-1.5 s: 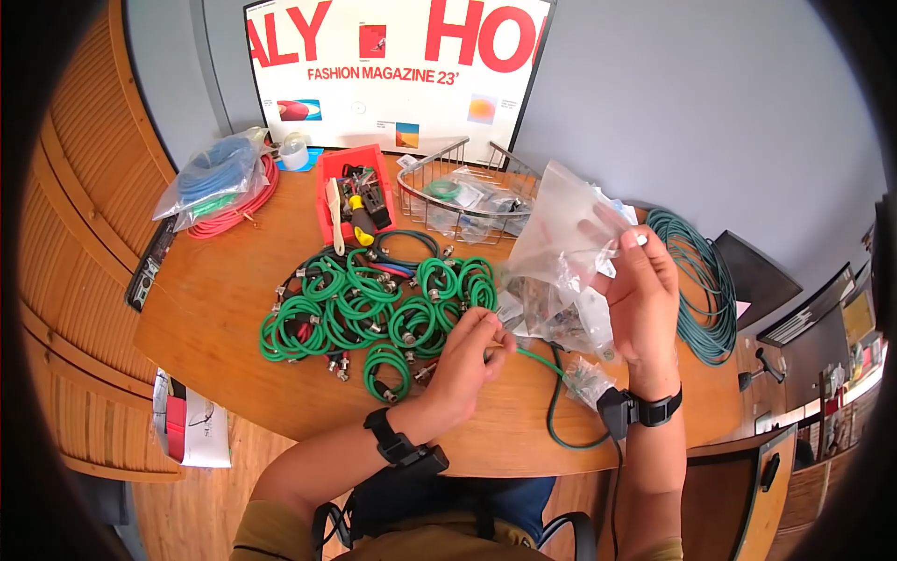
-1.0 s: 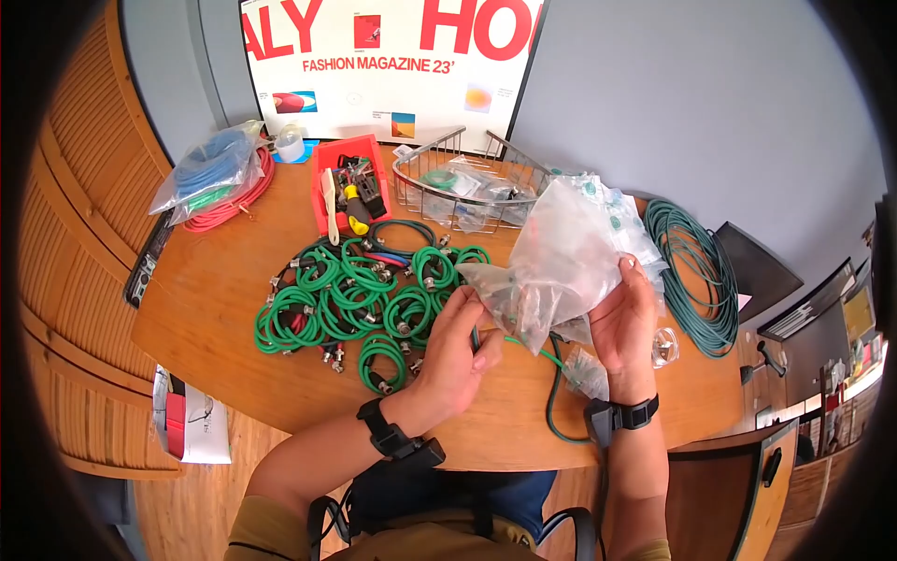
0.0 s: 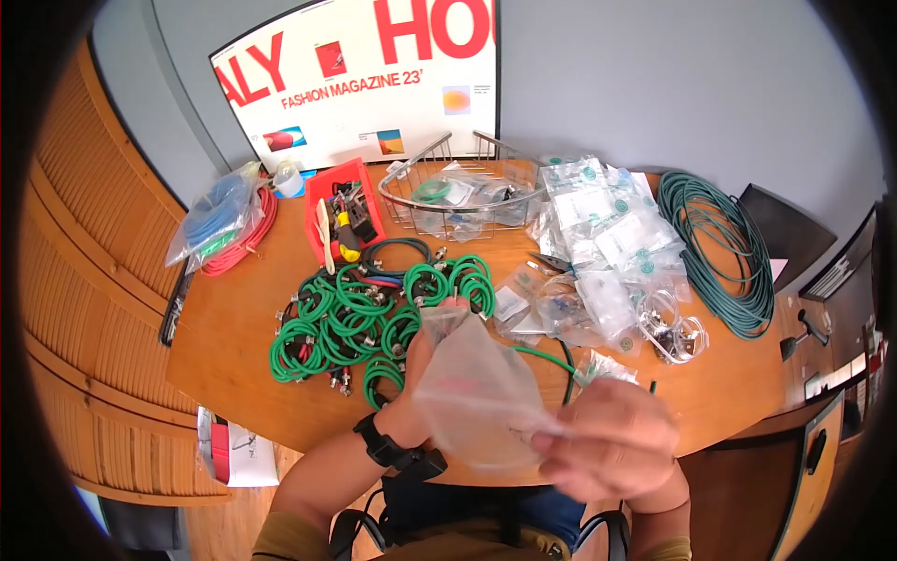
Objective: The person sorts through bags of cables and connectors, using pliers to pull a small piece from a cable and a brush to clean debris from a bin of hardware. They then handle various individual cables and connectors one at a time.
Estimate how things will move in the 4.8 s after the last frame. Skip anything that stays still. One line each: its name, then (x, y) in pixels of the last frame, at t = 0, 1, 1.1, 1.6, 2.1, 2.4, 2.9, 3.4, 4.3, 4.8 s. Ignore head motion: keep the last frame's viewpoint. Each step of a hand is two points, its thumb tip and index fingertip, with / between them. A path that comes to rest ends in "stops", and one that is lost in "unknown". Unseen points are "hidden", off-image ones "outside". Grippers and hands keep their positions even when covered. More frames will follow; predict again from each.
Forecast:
clear zip bag of cable scraps: (479, 390) (487, 417) (488, 418) (494, 415) (474, 394) (523, 345) (517, 363) (504, 378) (488, 357) (494, 359)
left hand: (446, 312)/(460, 316) (438, 300)/(455, 305) (439, 296)/(454, 307) (437, 297)/(447, 306) (419, 300)/(436, 311) (453, 309)/(483, 310) (506, 357)/(527, 329) (514, 362)/(527, 336) (523, 366)/(526, 324) (515, 363)/(522, 315)
right hand: (538, 466)/(548, 437) (520, 524)/(548, 410) (519, 521)/(547, 410) (534, 525)/(548, 428) (521, 433)/(537, 415) (550, 393)/(542, 368) (529, 412)/(536, 411) (514, 441)/(530, 421) (520, 425)/(536, 412) (527, 428)/(534, 407)

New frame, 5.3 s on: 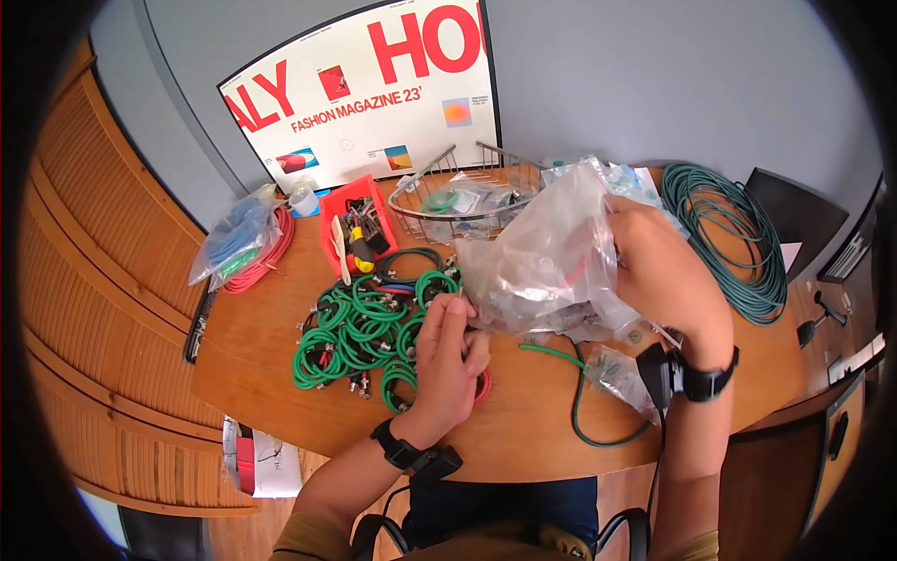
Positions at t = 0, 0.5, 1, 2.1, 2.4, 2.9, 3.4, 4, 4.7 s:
clear zip bag of cable scraps: (544, 264) (522, 273) (514, 272) (530, 284) (532, 275) (487, 342) (480, 363) (476, 352) (484, 354)
left hand: (453, 303)/(473, 305) (435, 310)/(449, 312) (422, 296)/(442, 312) (439, 305)/(456, 272) (441, 302)/(459, 273) (439, 291)/(488, 281) (482, 334)/(494, 304) (450, 296)/(498, 297) (445, 298)/(490, 299)
right hand: (601, 255)/(587, 241) (566, 285)/(544, 261) (537, 324)/(522, 275) (573, 287)/(555, 258) (573, 278)/(554, 249) (500, 412)/(462, 350) (505, 426)/(500, 351) (518, 371)/(525, 359) (515, 359)/(509, 340)

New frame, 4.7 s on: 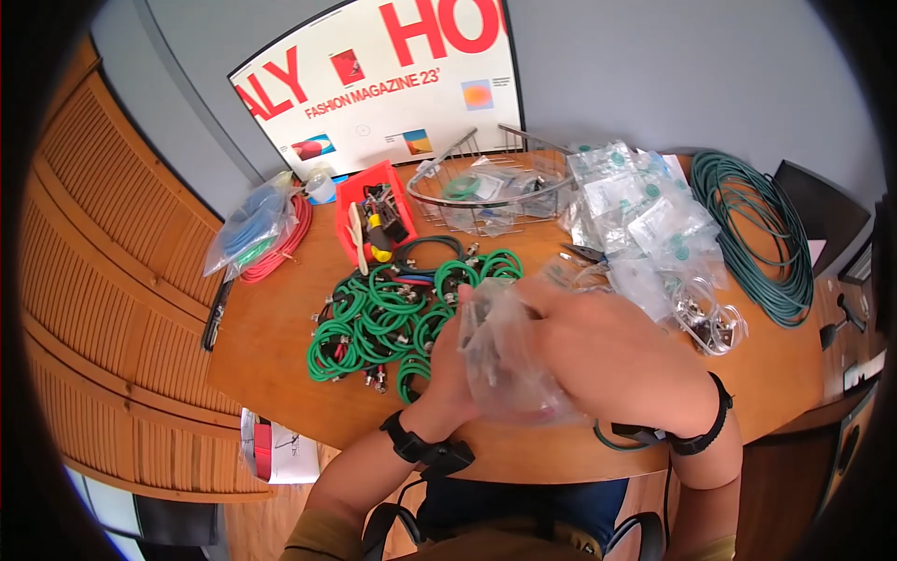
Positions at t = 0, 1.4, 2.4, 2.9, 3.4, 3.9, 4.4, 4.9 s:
clear zip bag of cable scraps: (505, 353) (498, 372) (490, 356) (570, 335) (611, 299) (542, 280) (528, 283) (528, 283)
short teal-green cable stub: hidden hidden hidden hidden (608, 240) (535, 247) (540, 272) (533, 308)
left hand: (465, 292)/(513, 294) (466, 290)/(516, 302) (446, 288)/(495, 295) (518, 319)/(549, 318) (511, 309)/(538, 331) (476, 302)/(502, 292) (508, 334)/(503, 312) (510, 346)/(504, 318)
right hand: (538, 362)/(532, 342) (539, 379)/(519, 362) (537, 369)/(535, 352) (589, 322)/(583, 298) (636, 264)/(642, 245) (559, 257)/(556, 239) (552, 286)/(539, 261) (547, 303)/(539, 292)

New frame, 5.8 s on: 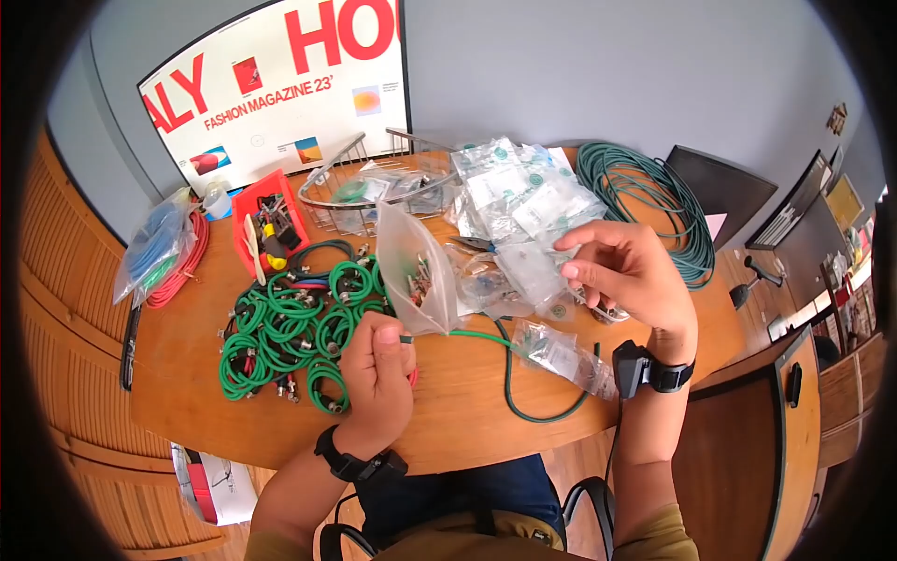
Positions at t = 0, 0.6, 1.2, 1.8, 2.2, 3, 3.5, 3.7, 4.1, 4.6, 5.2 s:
clear zip bag of cable scraps: (416, 273) (416, 273) (416, 273) (416, 273) (413, 268) (392, 252) (389, 256) (391, 252) (388, 259) stops
blue-handled needle-nose pliers: (476, 244) (470, 244) (487, 213) (645, 198) (543, 238) (507, 306) (499, 314) stops
short teal-green cable stub: (405, 339) (410, 349) (412, 354) (487, 380) (474, 353) (431, 316) (437, 324) (440, 328) (436, 318) (439, 323) (443, 326)
left hand: (386, 323)/(402, 349) (389, 336)/(408, 360) (390, 340)/(404, 360) (484, 367)/(476, 386) (469, 339)/(467, 363) (415, 303)/(437, 321) (426, 312)/(447, 336) (425, 313)/(451, 341) (434, 322)/(452, 336) (436, 330)/(457, 332) (436, 331)/(458, 335)
right hand: (568, 267)/(560, 258) (486, 238)/(485, 237) (487, 192)/(501, 187) (661, 166)/(631, 155) (534, 265)/(518, 220) (526, 324)/(530, 308) (522, 327)/(523, 307) (520, 338)/(523, 318) (520, 338)/(526, 320) (521, 332)/(526, 312) (523, 331)/(531, 315)

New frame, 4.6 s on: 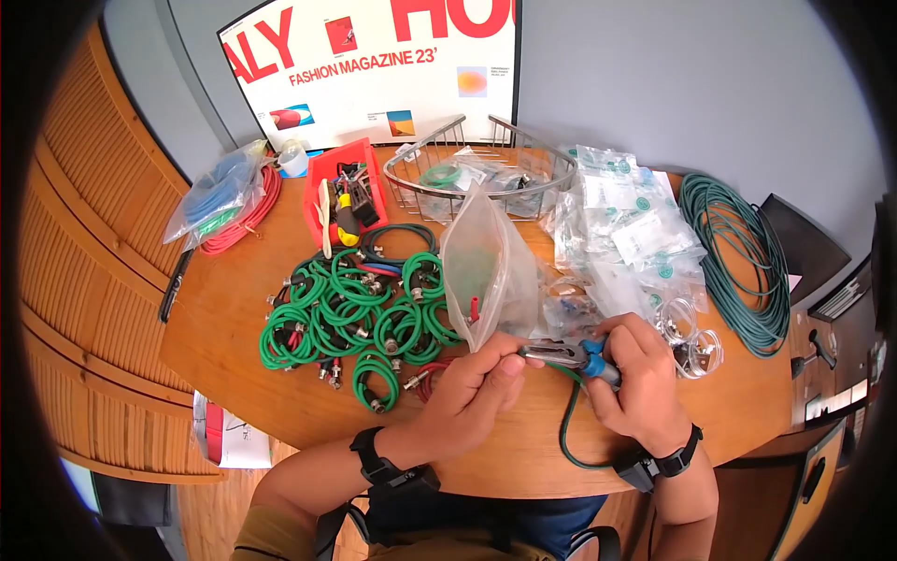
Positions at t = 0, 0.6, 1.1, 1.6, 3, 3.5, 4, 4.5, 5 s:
blue-handled needle-nose pliers: (586, 358) (590, 360) (590, 358) (590, 364) (587, 373) (580, 396) (580, 408) (588, 362) (586, 364)
short teal-green cable stub: (520, 351) (523, 355) (522, 350) (522, 352) (517, 354) (516, 380) (520, 387) (527, 364) (525, 356)
left hand: (515, 360)/(536, 364) (515, 360)/(535, 367) (518, 360)/(530, 362) (518, 362)/(527, 360) (509, 355)/(519, 384) (505, 378)/(512, 419) (508, 388)/(512, 430) (520, 383)/(539, 386) (524, 371)/(535, 377)
right hand: (600, 375)/(611, 356) (601, 375)/(616, 360) (602, 373)/(617, 359) (602, 379)/(616, 360) (600, 388)/(617, 379) (585, 416)/(580, 415) (598, 436)/(591, 444) (601, 379)/(614, 361) (598, 383)/(607, 361)

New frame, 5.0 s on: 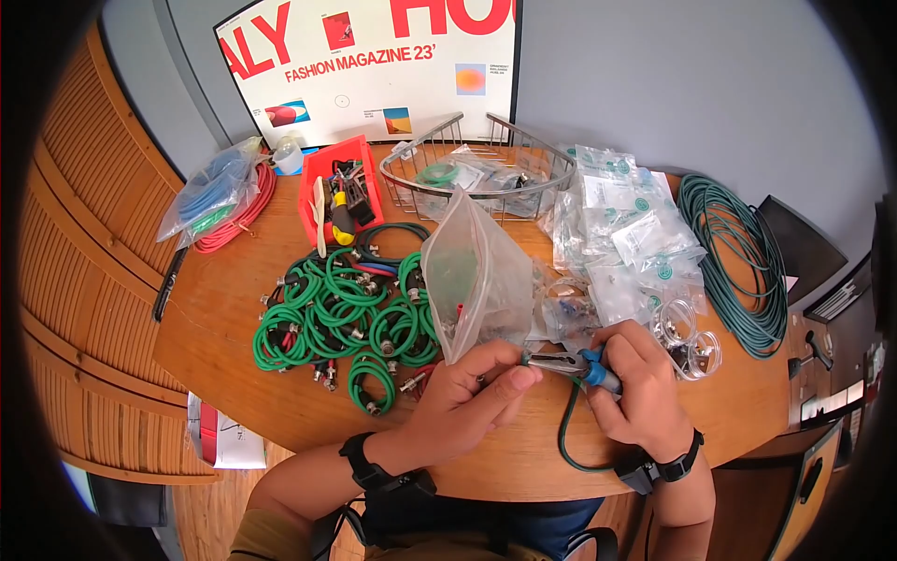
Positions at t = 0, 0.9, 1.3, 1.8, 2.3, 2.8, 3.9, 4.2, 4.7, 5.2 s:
short teal-green cable stub: (526, 359) (520, 354) (524, 352) (521, 357) (519, 359) (518, 356) (528, 343) (534, 329) (523, 340) (513, 342)
short dark green cable offcut: hidden hidden hidden hidden hidden hidden (475, 417) (493, 401) (493, 408) (480, 410)
left hand: (524, 375)/(535, 380) (509, 365)/(530, 387) (521, 369)/(536, 374) (528, 372)/(518, 376) (528, 369)/(519, 378) (528, 369)/(517, 378) (487, 341)/(539, 368) (495, 348)/(541, 357) (510, 350)/(538, 360) (499, 340)/(529, 367)
right hand: (598, 386)/(608, 363) (590, 400)/(587, 394) (601, 387)/(617, 379) (604, 381)/(612, 357) (601, 386)/(608, 360) (599, 387)/(611, 366) (598, 384)/(604, 382) (605, 373)/(615, 371) (601, 378)/(615, 373) (598, 378)/(602, 363)

